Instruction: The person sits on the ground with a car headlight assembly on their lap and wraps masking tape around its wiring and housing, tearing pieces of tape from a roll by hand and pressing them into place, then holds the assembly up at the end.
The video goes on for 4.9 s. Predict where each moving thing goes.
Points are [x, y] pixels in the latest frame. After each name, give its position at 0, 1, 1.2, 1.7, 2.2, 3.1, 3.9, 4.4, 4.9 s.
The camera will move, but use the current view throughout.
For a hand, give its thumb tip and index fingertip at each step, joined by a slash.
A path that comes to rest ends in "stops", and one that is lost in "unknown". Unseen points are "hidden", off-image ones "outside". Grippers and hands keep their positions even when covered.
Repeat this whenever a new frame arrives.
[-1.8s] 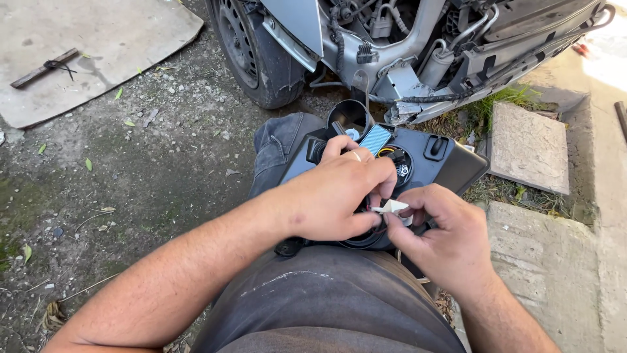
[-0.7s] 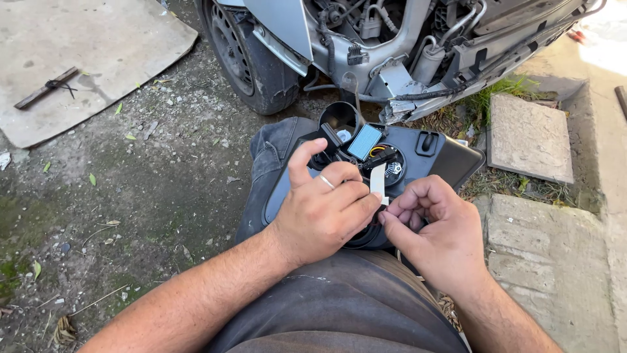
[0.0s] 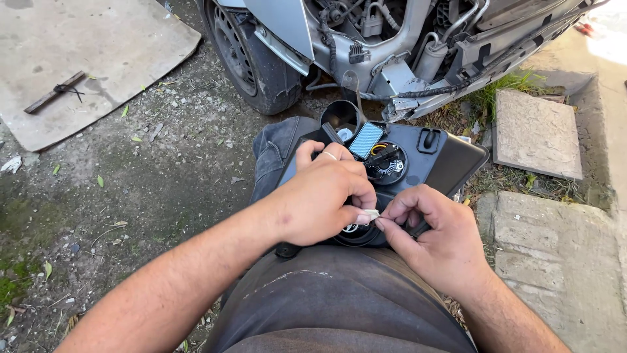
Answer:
strip of masking tape: [368, 216] [373, 205] [365, 224] [369, 206] [369, 200] [374, 186] [373, 213] [377, 206] [375, 193]
left hand: [362, 216]/[360, 219] [369, 210]/[374, 213] [364, 213]/[373, 215] [369, 208]/[365, 210] [367, 202]/[365, 207] [372, 208]/[376, 201] [367, 222]/[364, 210] [369, 202]/[361, 214] [380, 215]/[380, 197]
right hand: [387, 226]/[393, 223] [392, 211]/[391, 217] [386, 215]/[386, 220] [388, 210]/[387, 215] [386, 207]/[386, 211] [392, 209]/[391, 209] [389, 217]/[387, 215] [385, 218]/[383, 217] [392, 213]/[389, 212]

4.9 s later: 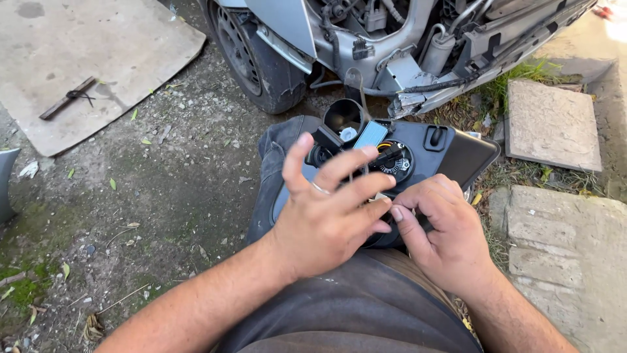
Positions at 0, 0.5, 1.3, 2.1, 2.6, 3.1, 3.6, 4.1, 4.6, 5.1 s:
roll of cream masking tape: [430, 257] [430, 257] [430, 257] [430, 257] [430, 257] [430, 257] [466, 281] [488, 286] [463, 291] [462, 264]
strip of masking tape: [381, 198] [378, 212] [384, 209] [393, 204] [390, 204] [384, 217] stops
left hand: [387, 218]/[387, 199] [368, 221]/[365, 220] [366, 205]/[364, 215] [378, 204]/[370, 209] [380, 226]/[392, 181] [330, 209]/[341, 173] [358, 238]/[373, 205] [452, 279]/[467, 225] [452, 335]/[480, 211] [456, 300]/[470, 239]
right hand: [400, 214]/[397, 213] [392, 218]/[391, 218] [396, 215]/[392, 216] [399, 211]/[402, 213] [411, 217]/[404, 215] [446, 292]/[440, 273] [488, 314]/[480, 310] [520, 318]/[512, 319] [490, 323]/[471, 313] [468, 308]/[452, 292]

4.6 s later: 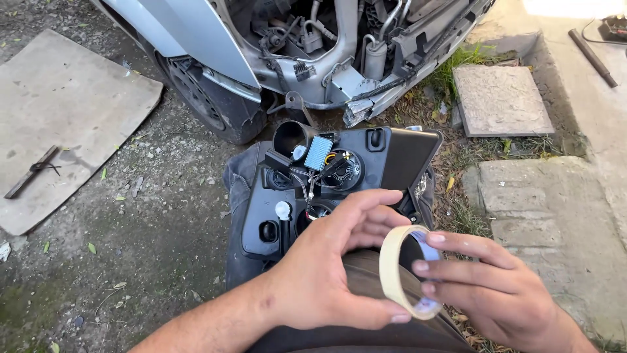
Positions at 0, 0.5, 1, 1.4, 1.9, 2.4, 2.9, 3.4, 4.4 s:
roll of cream masking tape: [410, 273] [404, 248] [405, 287] [398, 293] [393, 298] [394, 289] [392, 294] [382, 260] [444, 275]
left hand: [391, 317]/[396, 197] [393, 283]/[390, 224] [391, 332]/[391, 296] [388, 349]/[387, 299] [385, 346]/[343, 314] [383, 330]/[352, 305] [368, 289]/[371, 279] [361, 260]/[356, 256] [268, 236]/[251, 217]
right hand: [445, 296]/[426, 291] [424, 287]/[403, 276] [446, 278]/[413, 276] [433, 271]/[407, 279] [423, 271]/[402, 286] [427, 262]/[406, 274] [420, 259]/[400, 276] [419, 249]/[420, 220] [448, 300]/[431, 288]

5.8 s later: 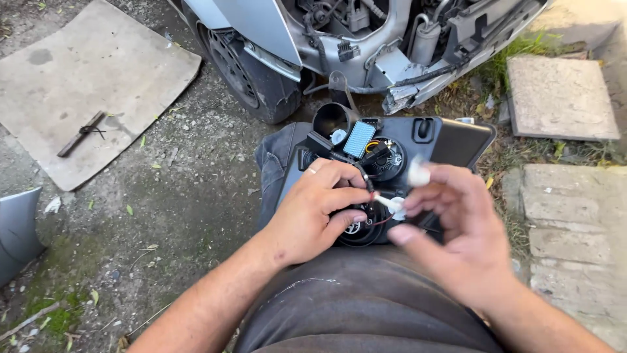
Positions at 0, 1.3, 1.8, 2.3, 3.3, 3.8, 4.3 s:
strip of masking tape: [388, 203] [348, 201] hidden hidden [323, 214] stops
strip of masking tape: [418, 174] [374, 195] [359, 199] [342, 196] [345, 195] [342, 196] [342, 201]
left hand: [360, 219]/[368, 200] [332, 199]/[356, 180] [334, 209]/[330, 207] [328, 199]/[322, 187] [327, 198]/[321, 188] [326, 192]/[314, 183] [325, 198]/[312, 187]
right hand: [399, 237]/[426, 172] [386, 202]/[385, 197] [364, 195]/[364, 206] [354, 193]/[357, 202] [376, 219]/[359, 193] [361, 202]/[360, 197] [357, 209]/[359, 209]

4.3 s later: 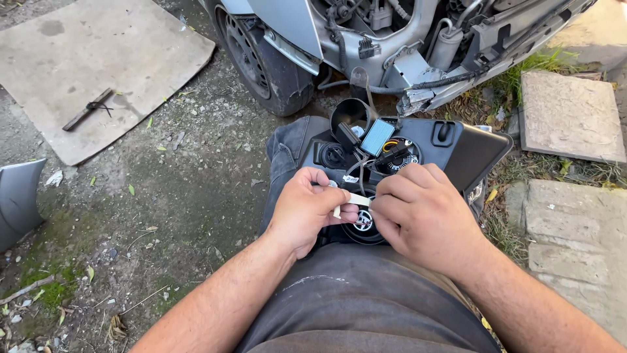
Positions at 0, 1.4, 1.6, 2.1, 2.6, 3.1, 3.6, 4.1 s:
strip of masking tape: [359, 200] [358, 197] [358, 196] [355, 194] [353, 203] [356, 193] [351, 198] [342, 202]
left hand: [341, 196]/[327, 183] [338, 207]/[342, 200] [338, 203]/[349, 190] [342, 206]/[354, 184] [342, 206]/[356, 190] [341, 206]/[353, 183] [341, 206]/[353, 183] [337, 209]/[349, 200]
right hand: [376, 209]/[378, 209] [373, 192]/[377, 196] [375, 192]/[377, 195] [375, 192]/[372, 194] [374, 200]/[363, 203] [374, 190]/[366, 188] [373, 198]/[359, 200] [365, 203]/[357, 204]

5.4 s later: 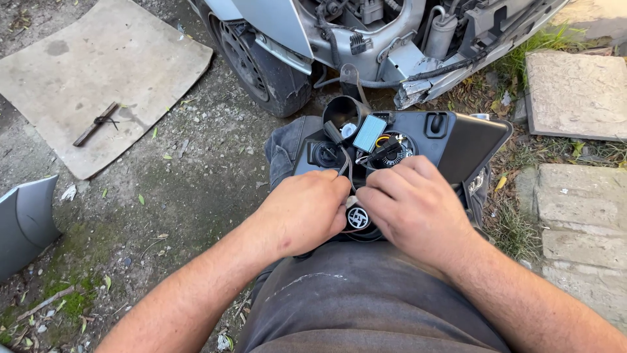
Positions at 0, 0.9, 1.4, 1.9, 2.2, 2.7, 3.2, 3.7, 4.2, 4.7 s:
strip of masking tape: [351, 201] [356, 201] [358, 194] [353, 189] [357, 191] [356, 186] [355, 196] [359, 201] [364, 202] [364, 196]
left hand: [339, 206]/[334, 203] [369, 209]/[341, 203] [349, 195]/[341, 191] [349, 190]/[340, 188] [351, 194]/[342, 193] [347, 192]/[341, 189] [342, 198]/[342, 197] [351, 209]/[348, 208] [351, 209]/[345, 209] [351, 203]/[348, 208]
right hand: [360, 193]/[369, 199] [367, 195]/[378, 196] [370, 192]/[379, 196] [368, 205]/[364, 201] [365, 193]/[370, 194] [368, 192]/[363, 188] [371, 192]/[371, 205] [370, 197]/[368, 200] [370, 203]/[370, 200] [377, 177]/[368, 183]

